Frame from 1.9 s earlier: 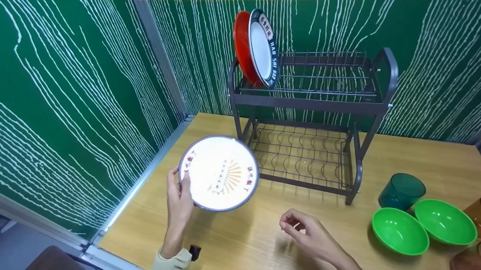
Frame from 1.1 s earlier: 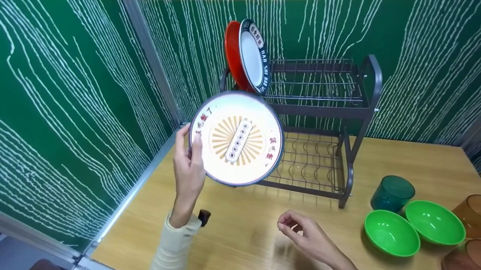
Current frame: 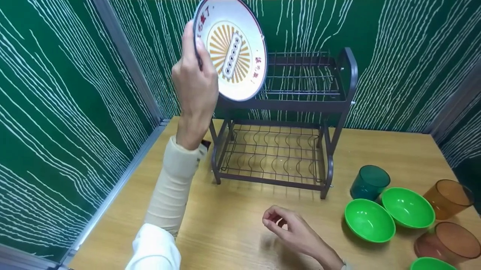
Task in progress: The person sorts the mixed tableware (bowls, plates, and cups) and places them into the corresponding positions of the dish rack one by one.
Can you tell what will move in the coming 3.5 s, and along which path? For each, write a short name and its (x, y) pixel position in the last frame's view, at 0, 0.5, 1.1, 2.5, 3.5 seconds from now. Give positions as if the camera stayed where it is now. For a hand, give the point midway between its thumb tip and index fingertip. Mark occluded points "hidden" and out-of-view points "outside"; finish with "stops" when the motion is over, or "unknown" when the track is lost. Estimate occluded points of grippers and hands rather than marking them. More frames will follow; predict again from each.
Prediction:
white plate with yellow sunburst pattern: (231, 49) (235, 43) (245, 41) (247, 50) (246, 50)
left hand: (206, 33) (219, 19) (241, 19) (243, 32) (244, 51)

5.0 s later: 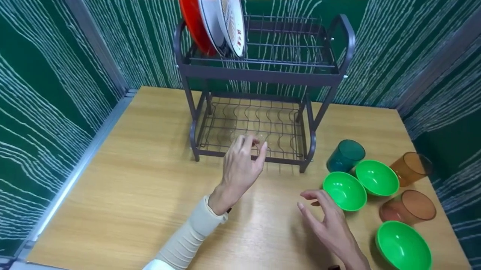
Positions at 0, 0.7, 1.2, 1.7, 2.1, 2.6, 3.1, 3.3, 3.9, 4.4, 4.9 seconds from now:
translucent reddish-brown cup: (407, 208) (407, 208) (407, 208) (407, 208) (406, 209) (416, 209) (417, 204) (410, 198) (352, 185) (310, 176) (297, 166)
left hand: (273, 144) (307, 173) (318, 193) (319, 196) (319, 195) (319, 196) (320, 195) (323, 192) (326, 185) (320, 177) (310, 167)
right hand: (309, 197) (355, 203) (419, 201) (423, 201) (420, 212) (435, 216) (441, 207) (434, 202) (373, 188) (332, 179) (324, 166)

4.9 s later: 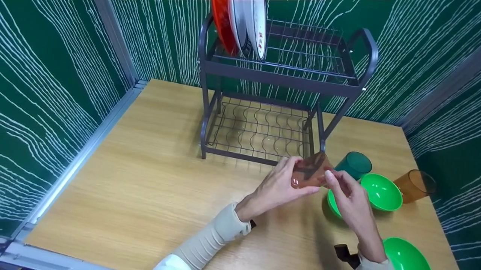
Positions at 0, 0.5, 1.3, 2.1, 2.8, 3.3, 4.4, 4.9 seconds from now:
translucent reddish-brown cup: (310, 171) (299, 159) (271, 132) (248, 102) (242, 93) (239, 93) (240, 91) (240, 100)
left hand: (320, 174) (308, 154) (284, 126) (259, 95) (251, 86) (247, 86) (250, 88) (266, 105)
right hand: (334, 174) (319, 168) (305, 187) (305, 202) (303, 206) (303, 206) (305, 207) (307, 209)

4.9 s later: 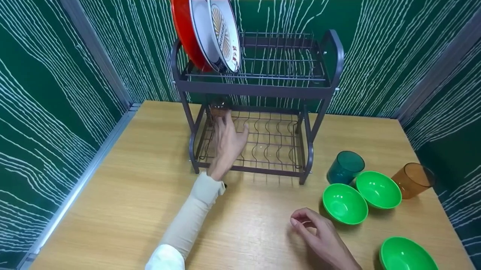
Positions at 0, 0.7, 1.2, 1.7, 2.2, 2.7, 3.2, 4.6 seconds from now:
translucent teal cup: (345, 168) (345, 168) (345, 168) (345, 168) (346, 167) (343, 164) (332, 183) (296, 188)
left hand: (248, 115) (308, 152) (350, 163) (363, 165) (359, 172) (358, 172) (345, 191) (307, 183)
right hand: (300, 216) (311, 226) (318, 233) (326, 237) (331, 237) (337, 230) (340, 212) (306, 196)

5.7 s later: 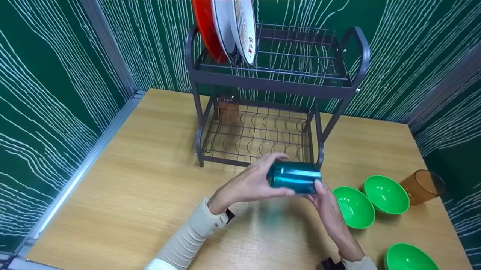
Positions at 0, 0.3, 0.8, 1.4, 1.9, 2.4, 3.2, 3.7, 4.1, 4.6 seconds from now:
translucent teal cup: (294, 177) (291, 166) (270, 140) (259, 115) (256, 107) stops
left hand: (300, 174) (298, 159) (282, 131) (272, 105) (266, 91) (267, 94) (269, 90) (279, 116) (289, 143) (301, 166)
right hand: (321, 172) (314, 175) (301, 186) (294, 192) (292, 197) (292, 198) (290, 202) (288, 203) (293, 201) (316, 194)

